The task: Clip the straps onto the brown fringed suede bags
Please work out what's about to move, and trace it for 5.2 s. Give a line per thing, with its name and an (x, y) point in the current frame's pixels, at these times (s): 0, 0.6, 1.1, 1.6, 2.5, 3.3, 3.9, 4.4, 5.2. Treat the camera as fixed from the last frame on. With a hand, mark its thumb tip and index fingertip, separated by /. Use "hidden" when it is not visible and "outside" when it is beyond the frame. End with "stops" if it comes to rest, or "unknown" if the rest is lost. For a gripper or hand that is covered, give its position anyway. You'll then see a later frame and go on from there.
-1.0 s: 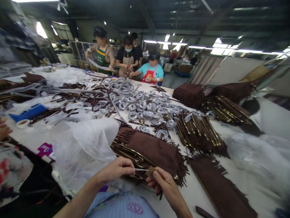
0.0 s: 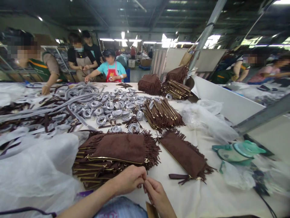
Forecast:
brown cardboard hang tag with string: (152, 211) (153, 181) (150, 180) (152, 198) hidden hidden hidden hidden hidden
left hand: (141, 182)/(145, 186) (147, 169)/(146, 175) (147, 170)/(144, 170) (142, 163)/(141, 169) (143, 167)/(142, 171) (144, 168)/(143, 172) (140, 160)/(139, 164) (136, 149)/(138, 152) (141, 152)/(139, 158)
right hand: (144, 180)/(143, 192) (151, 160)/(149, 166) (149, 164)/(146, 170) (153, 163)/(150, 168) (148, 161)/(146, 167) (145, 160)/(143, 166) (144, 160)/(142, 166) (143, 155)/(140, 156) (142, 155)/(143, 161)

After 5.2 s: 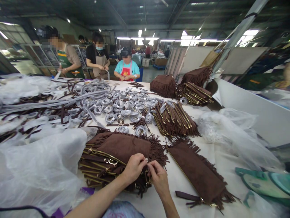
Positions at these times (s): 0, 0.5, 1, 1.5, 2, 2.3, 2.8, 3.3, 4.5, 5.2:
brown cardboard hang tag with string: hidden hidden (155, 190) (149, 168) hidden hidden hidden hidden hidden hidden
left hand: (146, 161)/(143, 166) (146, 159)/(145, 165) (148, 163)/(147, 163) (148, 166)/(152, 161) (153, 167)/(150, 169) (147, 161)/(150, 163) (103, 193)/(108, 198) (85, 213)/(95, 197) outside/(94, 215) (97, 209)/(104, 198)
right hand: (148, 164)/(147, 170) (150, 163)/(150, 170) (152, 177)/(151, 176) (152, 168)/(148, 166) (148, 175)/(155, 160) (147, 175)/(149, 166) (132, 191)/(128, 189) (120, 203)/(117, 206) (94, 200)/(91, 203) (100, 211)/(102, 210)

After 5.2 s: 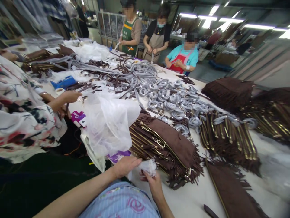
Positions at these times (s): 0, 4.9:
coiled strap in white wrapping: (147, 168) (212, 210)
left hand: (136, 165)/(141, 162) outside/(243, 203)
right hand: (143, 169)/(140, 169) (228, 215)/outside

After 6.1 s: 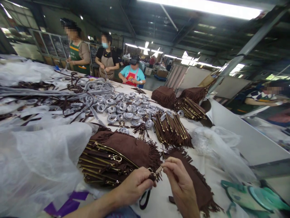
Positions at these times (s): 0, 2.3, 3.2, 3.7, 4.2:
brown fringed suede bag: (129, 149) (129, 148) (129, 144) (133, 143) (132, 142)
coiled strap in white wrapping: hidden (153, 202) (143, 194) stops
left hand: (152, 182)/(154, 190) (128, 150)/(126, 151) (135, 160)/(136, 161) (140, 158)/(139, 157) (139, 161)/(142, 157)
right hand: (165, 170)/(161, 171) (155, 186)/(155, 193) (141, 171)/(142, 176) (142, 169)/(142, 173) (143, 166)/(143, 172)

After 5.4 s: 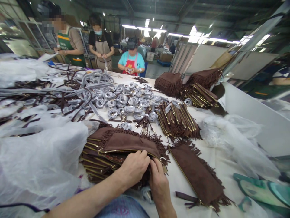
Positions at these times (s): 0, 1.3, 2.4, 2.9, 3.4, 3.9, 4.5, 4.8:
brown fringed suede bag: (132, 144) (132, 150) (132, 150) (132, 150) (132, 150) (132, 150) (134, 151) (136, 151)
coiled strap in white wrapping: (147, 194) (153, 198) (151, 203) (149, 204) (149, 203) (149, 203) (153, 203) (151, 208)
left hand: (142, 163)/(146, 165) (146, 173)/(145, 176) (147, 183)/(149, 176) (147, 181)/(148, 175) (146, 181)/(147, 175) (147, 182)/(146, 178) (136, 169)/(146, 162) (130, 150)/(130, 151)
right hand: (155, 171)/(149, 160) (154, 168)/(151, 165) (151, 176)/(148, 180) (149, 178)/(147, 181) (150, 176)/(147, 179) (147, 178)/(145, 184) (156, 199)/(156, 193) (155, 197)/(148, 194)

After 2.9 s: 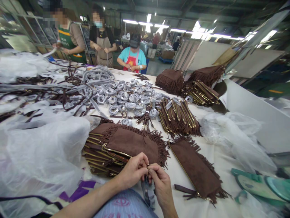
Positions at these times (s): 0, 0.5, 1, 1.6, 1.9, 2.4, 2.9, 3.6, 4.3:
brown fringed suede bag: (133, 143) (133, 143) (133, 143) (135, 144) (136, 144) (135, 147) (134, 151) (132, 155) (135, 153)
left hand: (147, 172)/(147, 167) (146, 172)/(147, 167) (146, 173)/(146, 169) (136, 161)/(146, 155) (131, 144)/(131, 145) (130, 159)/(133, 157) (99, 162)/(109, 149) (97, 171)/(103, 169) (106, 172)/(106, 177)
right hand: (149, 169)/(146, 173) (149, 168)/(147, 171) (147, 170)/(145, 175) (155, 189)/(156, 184) (155, 186)/(148, 184) (139, 150)/(136, 148) (124, 179)/(121, 182) (110, 176)/(108, 175) (106, 173)/(103, 172)

